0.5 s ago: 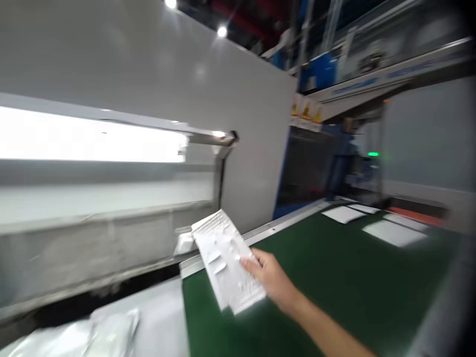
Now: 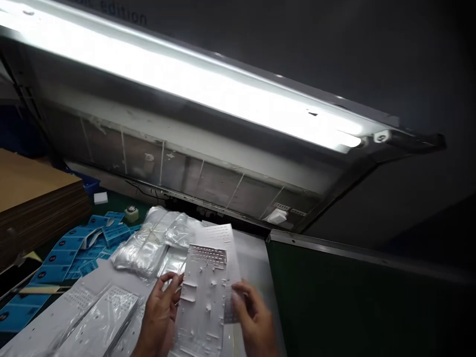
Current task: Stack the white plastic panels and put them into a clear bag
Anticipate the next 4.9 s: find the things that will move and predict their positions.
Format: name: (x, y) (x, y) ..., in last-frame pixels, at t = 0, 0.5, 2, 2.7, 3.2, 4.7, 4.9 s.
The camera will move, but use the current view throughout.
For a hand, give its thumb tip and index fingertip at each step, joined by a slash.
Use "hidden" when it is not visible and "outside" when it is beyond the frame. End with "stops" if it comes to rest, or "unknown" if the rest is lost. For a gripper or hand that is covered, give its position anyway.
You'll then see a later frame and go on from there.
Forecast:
white plastic panels: (207, 293) hidden outside outside (216, 340) stops
left hand: (180, 276)/(177, 272) outside (143, 312)/(168, 329) (157, 322)/(168, 319) (198, 283)/(196, 287) (192, 283)/(188, 281) (191, 288)/(191, 280)

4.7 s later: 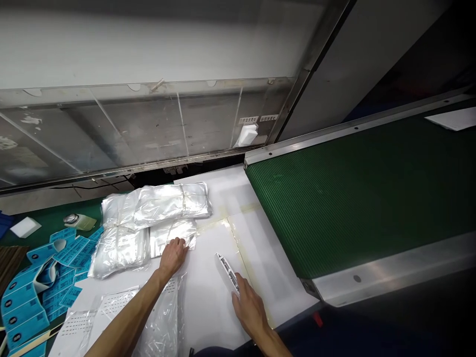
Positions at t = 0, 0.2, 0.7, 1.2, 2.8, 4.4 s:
white plastic panels: (228, 273) (228, 272) (227, 272) hidden outside outside
clear plastic bag: hidden hidden hidden (176, 237) (185, 294) (185, 295)
left hand: (186, 246)/(183, 246) (188, 249)/(186, 243) (187, 248)/(184, 250) (180, 237)/(178, 243) (154, 310)/(158, 317) (152, 287)/(171, 270)

